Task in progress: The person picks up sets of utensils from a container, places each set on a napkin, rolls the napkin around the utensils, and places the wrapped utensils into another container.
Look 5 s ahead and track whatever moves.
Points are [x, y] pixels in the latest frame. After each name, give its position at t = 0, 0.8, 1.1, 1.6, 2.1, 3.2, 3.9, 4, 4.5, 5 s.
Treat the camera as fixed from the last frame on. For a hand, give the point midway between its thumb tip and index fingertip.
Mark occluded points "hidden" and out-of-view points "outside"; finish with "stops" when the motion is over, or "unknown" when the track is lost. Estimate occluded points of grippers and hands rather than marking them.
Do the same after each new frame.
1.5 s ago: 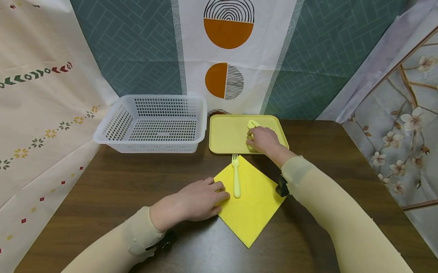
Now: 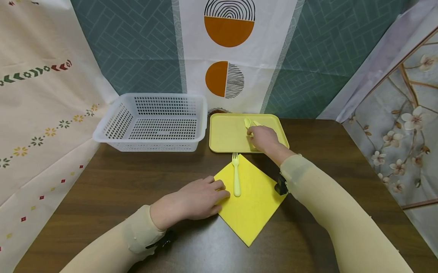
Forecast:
yellow plastic spoon: [250, 133] [250, 134] [250, 133] [252, 132] [254, 130] [252, 135] [251, 141] [251, 142] [250, 147] [249, 154]
right hand: [247, 136] [246, 137] [247, 137] [248, 135] [250, 134] [249, 140] [248, 148] [248, 149] [247, 155] [246, 162]

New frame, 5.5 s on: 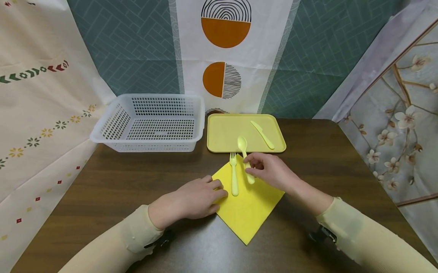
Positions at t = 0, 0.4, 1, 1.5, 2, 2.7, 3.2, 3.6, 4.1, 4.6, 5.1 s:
yellow plastic spoon: [246, 160] [246, 165] [245, 171] [245, 173] stops
right hand: [243, 167] [243, 172] [243, 178] stops

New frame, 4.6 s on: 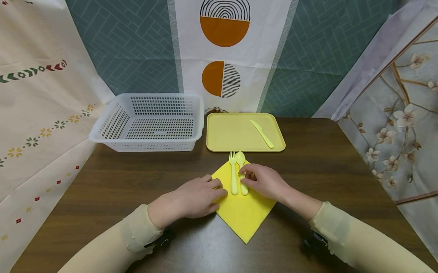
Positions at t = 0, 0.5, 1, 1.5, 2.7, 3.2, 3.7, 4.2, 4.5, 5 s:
right hand: [239, 179] [239, 179] [241, 178] [243, 173] [248, 158] [249, 153] [251, 148] [253, 143] [254, 141] [255, 138]

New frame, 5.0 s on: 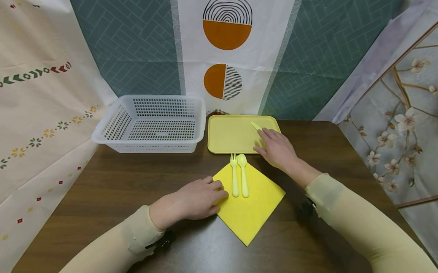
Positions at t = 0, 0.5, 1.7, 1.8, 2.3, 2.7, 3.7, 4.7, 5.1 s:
right hand: [256, 140] [257, 137] [260, 134] [260, 134] [260, 135] [261, 137] [267, 141] stops

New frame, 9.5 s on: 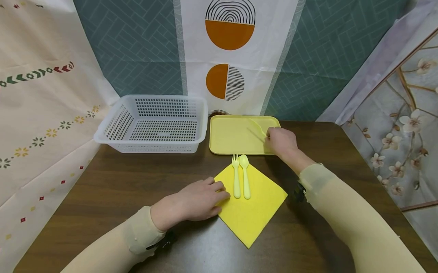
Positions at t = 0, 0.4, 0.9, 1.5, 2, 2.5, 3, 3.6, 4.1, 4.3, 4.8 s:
yellow plastic knife: [264, 133] [262, 134] [258, 139] [254, 145] [252, 150] [252, 157] [253, 164] [254, 169] [255, 172] [254, 174] [255, 179]
right hand: [267, 139] [265, 140] [259, 143] [256, 150] [254, 156] [253, 165] [254, 173] [254, 179] [254, 182] [253, 183] [253, 186]

